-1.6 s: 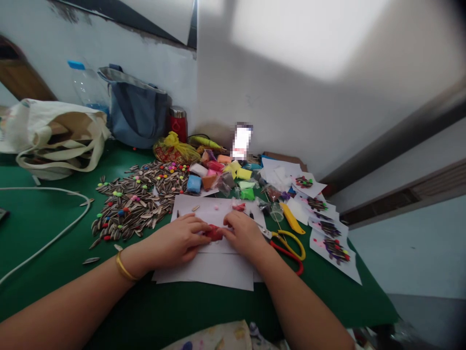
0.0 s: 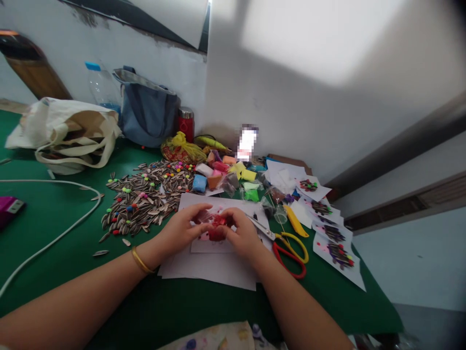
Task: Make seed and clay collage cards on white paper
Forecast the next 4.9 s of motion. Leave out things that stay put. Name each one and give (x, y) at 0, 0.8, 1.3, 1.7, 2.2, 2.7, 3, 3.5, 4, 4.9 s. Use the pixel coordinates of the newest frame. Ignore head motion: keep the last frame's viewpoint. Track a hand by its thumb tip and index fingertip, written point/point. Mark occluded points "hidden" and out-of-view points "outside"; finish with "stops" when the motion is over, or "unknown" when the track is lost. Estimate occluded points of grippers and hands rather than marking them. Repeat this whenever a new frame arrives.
small wrapped piece of red clay: (218, 221) (225, 215) (232, 206) stops
left hand: (210, 223)/(211, 207) (208, 218)/(211, 214) (201, 223)/(211, 223) stops
right hand: (221, 226)/(220, 217) (225, 217)/(224, 215) (237, 214)/(232, 208) (225, 235)/(217, 229) (219, 240)/(209, 232) (218, 240)/(208, 232) (222, 245)/(210, 239) (223, 248)/(210, 244) (222, 249)/(207, 243) (224, 244)/(208, 235)

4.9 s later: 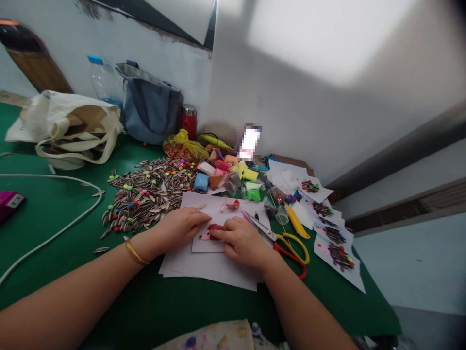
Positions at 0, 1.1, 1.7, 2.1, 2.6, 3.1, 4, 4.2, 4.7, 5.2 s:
white card with red clay hedgehog: (217, 230) (214, 232) (222, 209) (218, 217) (219, 217) (217, 218) (217, 227) (217, 226) (215, 228) (212, 229)
left hand: (201, 224)/(212, 220) (204, 221)/(209, 218) (212, 215)/(210, 215) (216, 227)/(215, 224) (216, 224)/(213, 224) (214, 218)/(216, 224) (219, 228)/(217, 231) (220, 230)/(219, 226) (219, 225)/(217, 227) (217, 224)/(216, 227)
right hand: (226, 243)/(210, 234) (233, 218)/(229, 218) (236, 212)/(234, 223) (231, 217)/(224, 221) (231, 216)/(226, 223) (227, 218)/(226, 225) (221, 222)/(220, 219) (221, 222)/(219, 218) (220, 224)/(219, 218) (218, 228)/(217, 223)

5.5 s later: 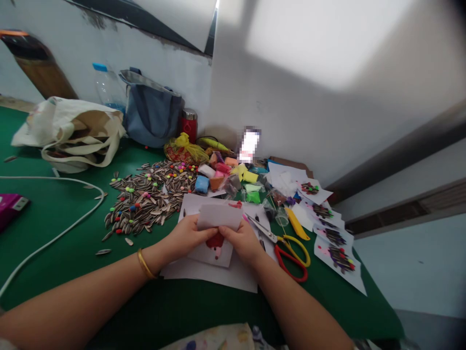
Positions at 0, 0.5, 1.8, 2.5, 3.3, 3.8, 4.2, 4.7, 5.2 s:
white card with red clay hedgehog: (215, 234) (217, 233) (215, 228) (215, 227) (214, 230) (220, 224) (221, 223) (223, 222) (224, 220)
left hand: (219, 231)/(216, 237) (219, 234)/(217, 237) (219, 224)/(219, 223) (220, 230)/(217, 231) stops
right hand: (219, 228)/(218, 225) (217, 228)/(217, 227) (219, 227)/(216, 224) (219, 229)/(214, 226) (214, 232)/(211, 234) (223, 221)/(219, 216) (225, 220)/(221, 214) stops

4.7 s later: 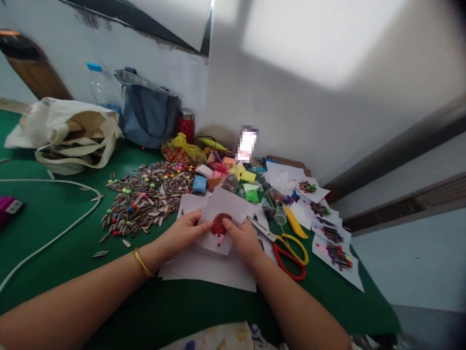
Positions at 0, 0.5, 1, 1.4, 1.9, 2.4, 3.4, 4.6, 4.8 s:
left hand: (217, 223)/(216, 226) (217, 226)/(217, 229) (218, 229)/(216, 230) (218, 231)/(217, 232) (218, 233)/(217, 231) (217, 226)/(216, 232) stops
right hand: (223, 219)/(221, 211) (225, 217)/(221, 214) (224, 218)/(220, 213) (224, 218)/(220, 213) (224, 217)/(221, 213) (224, 218)/(220, 214) (216, 229)/(217, 242) (214, 233)/(210, 233) (215, 231)/(211, 231)

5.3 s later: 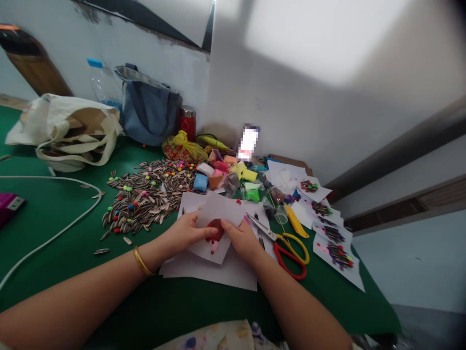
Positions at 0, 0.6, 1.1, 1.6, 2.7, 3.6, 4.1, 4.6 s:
white card with red clay hedgehog: (215, 227) (205, 219) stops
pink clay sculpting tool: (248, 222) (247, 220) (246, 219) (244, 215) (223, 242) (220, 247) stops
left hand: (218, 230)/(214, 229) (207, 212)/(206, 205) (208, 213)/(206, 200) (199, 215)/(200, 194) (199, 239)/(208, 223) stops
right hand: (222, 219)/(215, 218) (231, 217)/(225, 219) (250, 223)/(250, 225) (247, 216)/(245, 218) (221, 243)/(217, 244) (224, 248)/(217, 246) stops

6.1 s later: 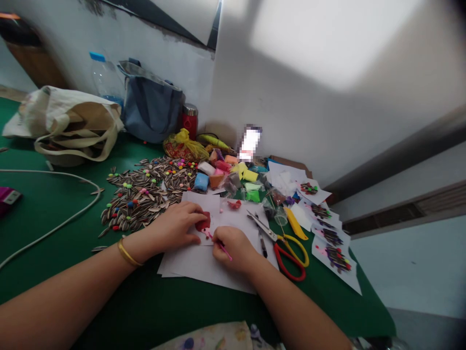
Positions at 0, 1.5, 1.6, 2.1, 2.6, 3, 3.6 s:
white card with red clay hedgehog: (204, 220) (215, 242) (215, 241) (220, 231) (214, 231) stops
dark sunflower seed: hidden (185, 211) (185, 211) (185, 211) (186, 208) (192, 204) (196, 211)
left hand: (198, 239)/(209, 222) (199, 247)/(225, 237) (200, 246)/(223, 234) (189, 201)/(193, 197) (186, 209)/(184, 211) (192, 206)/(196, 205) (194, 212)/(195, 213)
right hand: (220, 247)/(216, 246) (234, 219)/(231, 209) (230, 221)/(229, 211) (242, 222)/(235, 209) (238, 226)/(230, 214) (236, 226)/(232, 209) (237, 225)/(233, 213)

